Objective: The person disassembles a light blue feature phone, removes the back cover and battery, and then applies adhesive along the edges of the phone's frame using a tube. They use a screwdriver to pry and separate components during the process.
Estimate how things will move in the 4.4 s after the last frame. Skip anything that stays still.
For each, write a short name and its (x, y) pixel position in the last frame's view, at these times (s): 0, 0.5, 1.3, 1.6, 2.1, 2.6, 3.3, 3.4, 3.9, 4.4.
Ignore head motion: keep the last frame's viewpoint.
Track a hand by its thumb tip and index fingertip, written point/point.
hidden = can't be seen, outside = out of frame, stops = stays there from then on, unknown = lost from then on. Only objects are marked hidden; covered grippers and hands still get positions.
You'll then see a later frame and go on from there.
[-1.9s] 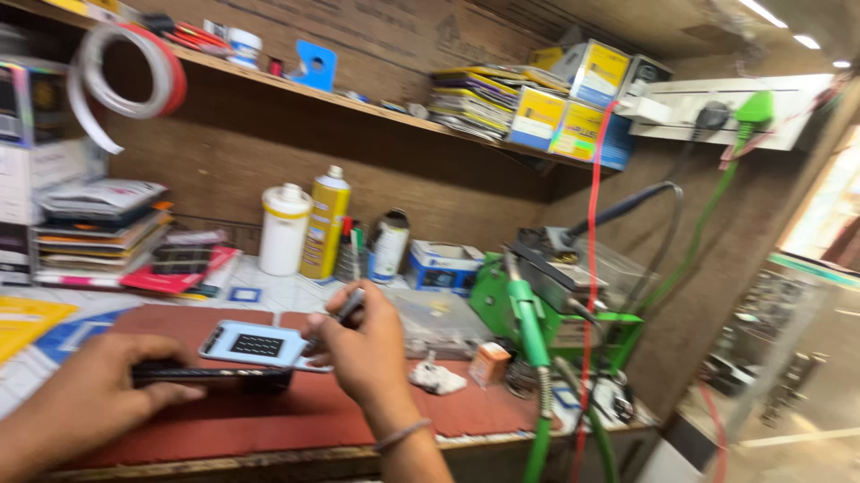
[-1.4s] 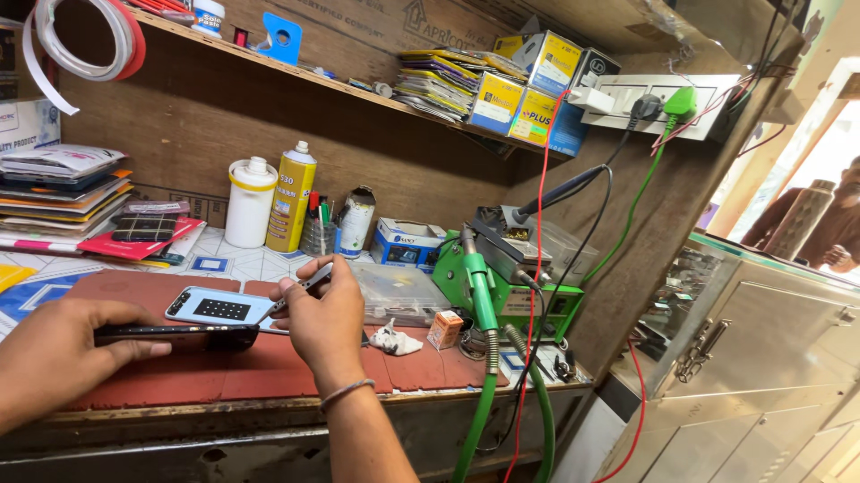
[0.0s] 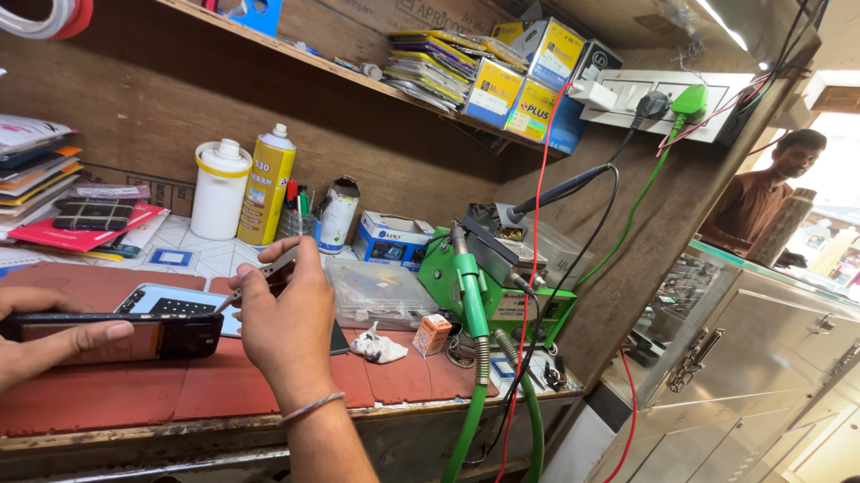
black phone with exposed battery: (128, 337) (167, 340) (171, 344) (177, 348) (189, 340) (192, 339) (206, 345) stops
metal tweezers: (262, 275) (281, 281) (296, 282) (301, 284) (312, 282) (302, 288) stops
left hand: (123, 336)/(101, 333) (161, 341)/(127, 332) (160, 340)/(142, 335) (163, 340)/(159, 337) (158, 341)/(156, 314) (162, 339)/(162, 320) (176, 357)/(186, 331) stops
right hand: (247, 267)/(267, 261) (262, 276)/(285, 264) (276, 276)/(300, 267) (279, 280)/(300, 269) (294, 278)/(316, 269) (285, 283)/(305, 275) stops

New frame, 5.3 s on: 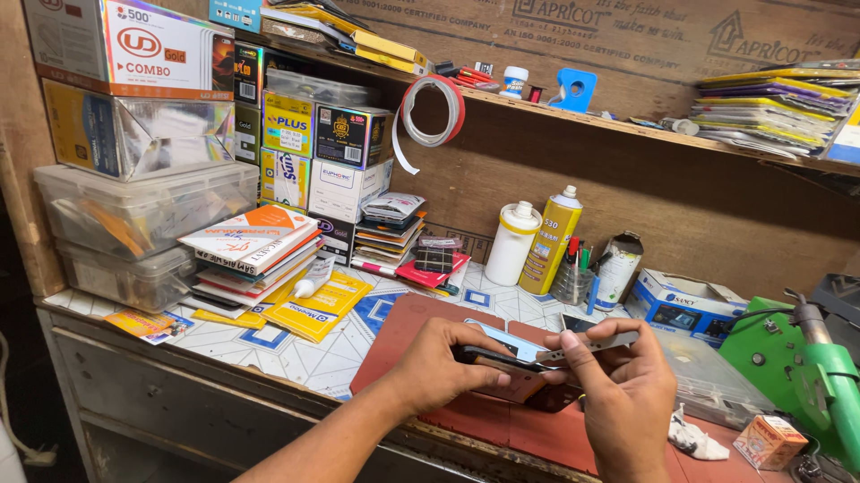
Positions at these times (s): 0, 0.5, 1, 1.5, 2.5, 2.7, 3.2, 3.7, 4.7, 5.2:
black phone with exposed battery: (517, 376) (518, 378) (521, 380) (514, 380) (512, 377) (505, 373) (488, 376) (486, 376) (500, 387) (503, 394)
metal tweezers: (593, 346) (591, 348) (601, 350) (603, 347) (647, 363) (648, 365) (585, 372) (583, 372) (603, 361) (580, 364)
left hand: (505, 382)/(510, 363) (507, 386)/(514, 365) (505, 384)/(511, 362) (494, 382)/(500, 363) (489, 370)/(490, 347) (482, 360)/(481, 342) (471, 356)/(475, 343) (472, 356)/(475, 343) (491, 409)/(491, 355) (492, 431)/(495, 359)
right hand: (573, 337)/(592, 334) (571, 338)/(591, 335) (580, 339)/(601, 335) (577, 338)/(597, 334) (634, 348)/(656, 346) (636, 349)/(656, 348) (566, 370)/(579, 365) (563, 373)/(576, 366) (585, 353)/(600, 351) (573, 362)/(584, 358)

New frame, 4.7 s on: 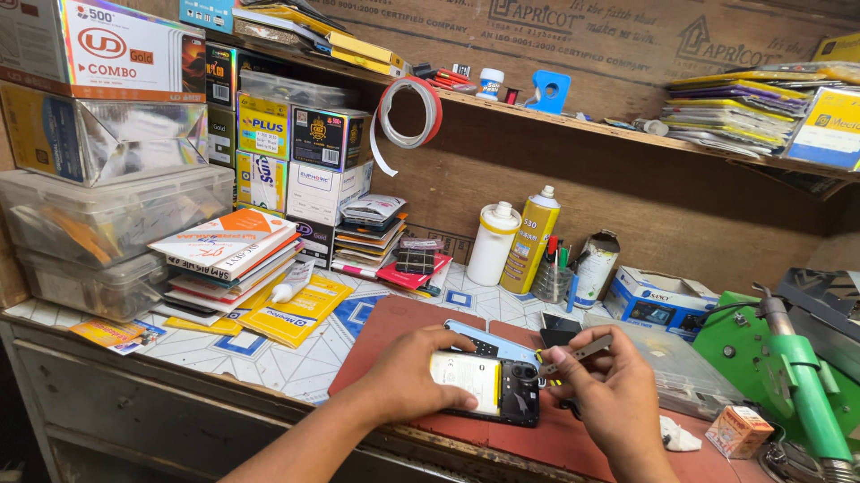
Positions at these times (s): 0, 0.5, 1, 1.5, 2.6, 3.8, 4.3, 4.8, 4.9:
black phone with exposed battery: (477, 386) (479, 393) (479, 394) (482, 393) (484, 395) (486, 403) (484, 402) (484, 402) (468, 406)
metal tweezers: (575, 357) (554, 360) (554, 363) (553, 363) (579, 371) hidden (583, 431) stops
black and yellow screwdriver: (548, 374) (548, 374) (548, 374) (548, 374) (548, 374) (568, 371) (570, 346) (561, 349) (562, 349)
left hand: (468, 408)/(468, 356) (470, 430)/(472, 359) (469, 432)/(473, 360) (469, 404)/(474, 360) (475, 415)/(469, 365) (485, 434)/(468, 370) (483, 436)/(465, 370) (477, 391)/(461, 370) (457, 362)/(441, 360)
right hand: (558, 350)/(573, 347) (548, 359)/(558, 355) (546, 361)/(559, 358) (545, 361)/(552, 352) (567, 356)/(575, 355) (551, 379)/(573, 379) (560, 341)/(580, 306) (553, 349)/(565, 308) (554, 351)/(562, 309)

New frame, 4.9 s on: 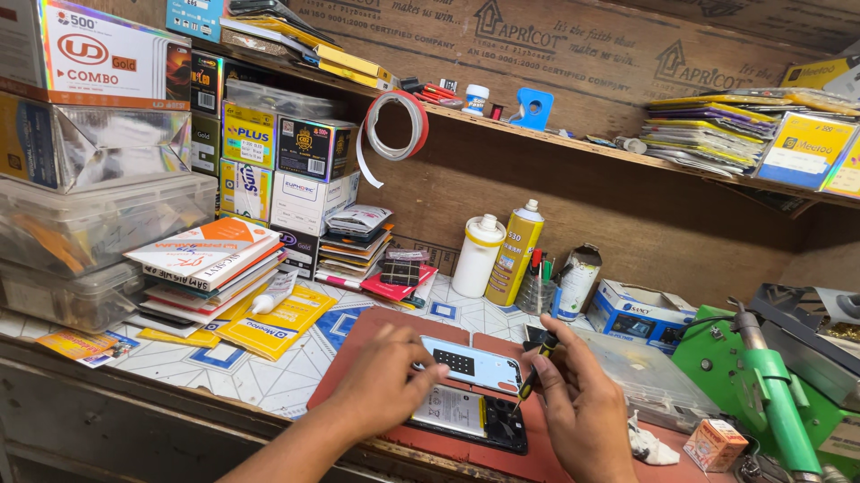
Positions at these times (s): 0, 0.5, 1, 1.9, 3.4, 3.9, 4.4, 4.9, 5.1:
black and yellow screwdriver: (537, 366) (529, 362) (464, 362) (444, 358) (466, 364) (478, 363) (470, 362) (477, 374) (523, 361)
left hand: (442, 374)/(427, 372) (407, 366)/(409, 361) (417, 387)/(425, 375) (424, 380)/(426, 380) (425, 432)/(423, 414) (433, 427)/(422, 418) (426, 428)/(430, 411) (411, 376)/(423, 355) (415, 378)/(417, 365)
right hand: (538, 364)/(546, 322) (515, 370)/(536, 319) (455, 367)/(478, 313) (434, 372)/(442, 319) (447, 378)/(456, 323) (454, 360)/(471, 313) (445, 369)/(456, 317) (451, 363)/(474, 325) (521, 342)/(542, 332)

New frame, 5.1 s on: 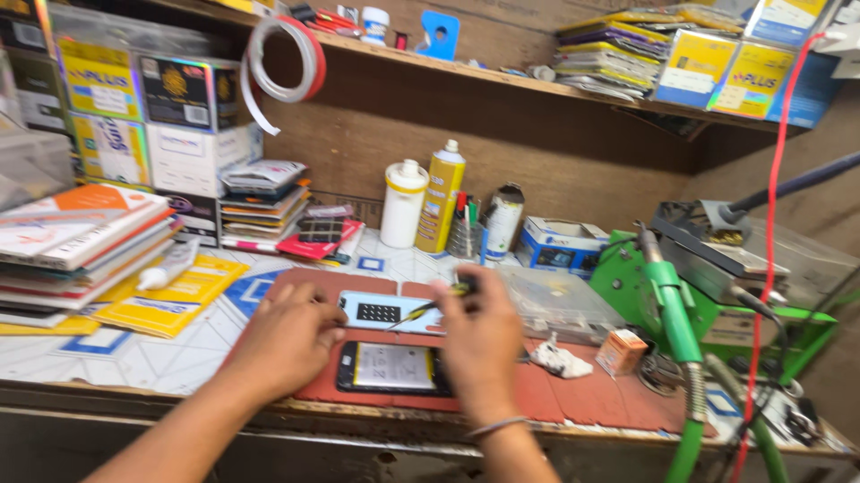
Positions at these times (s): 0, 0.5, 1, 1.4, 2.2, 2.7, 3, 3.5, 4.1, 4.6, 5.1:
light blue phone back cover: (390, 314) (359, 310) (365, 299) (384, 304) (385, 307) (379, 300) (361, 306) (361, 290) (364, 280) (367, 307) (394, 308)
black and yellow screwdriver: (437, 302) (461, 321) (452, 324) (466, 347) (466, 347) (466, 347) (466, 347) (466, 347) (466, 347) (452, 327) (459, 325)
left hand: (337, 335)/(340, 322) (330, 345)/(332, 300) (332, 326)/(326, 322) (334, 289)/(336, 296) (334, 290)/(332, 303) (334, 319)/(335, 300) (315, 313)/(328, 298) (304, 293)/(324, 290) (322, 292)/(329, 277) (324, 337)/(333, 333) (336, 323)/(338, 314)
right hand: (437, 284)/(458, 272) (467, 333)/(477, 325) (460, 331)/(476, 329) (468, 319)/(470, 290) (462, 335)/(461, 318) (453, 341)/(449, 334) (426, 349)/(409, 331) (418, 312)/(422, 302) (467, 302)/(474, 288) (460, 351)/(472, 337) (454, 337)/(463, 324)

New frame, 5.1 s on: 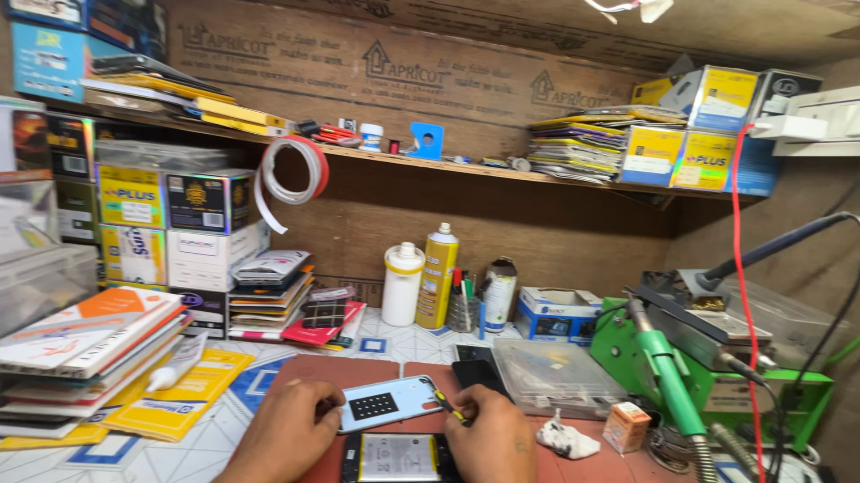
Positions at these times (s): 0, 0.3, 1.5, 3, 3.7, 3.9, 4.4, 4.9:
light blue phone back cover: (390, 401) (400, 402) (379, 421) stops
black and yellow screwdriver: (454, 412) (452, 409) (434, 409) (441, 417) hidden hidden hidden hidden
white adhesive tube: (177, 365) (177, 365) (369, 360) (420, 381) (431, 395) (432, 394) (433, 397) (437, 400)
left hand: (335, 413)/(337, 403) (347, 416)/(355, 402) (358, 389)/(361, 371) (365, 391)/(369, 381) (377, 406)/(379, 402) (376, 408)/(379, 408) (383, 410)/(382, 410) (383, 414)/(380, 410)
right hand: (454, 420)/(462, 405) (452, 418)/(457, 398) (451, 381)/(460, 385) (459, 361)/(439, 377) (468, 362)/(437, 376) (469, 358)/(438, 372) (467, 368)/(438, 385) (473, 369)/(456, 402)

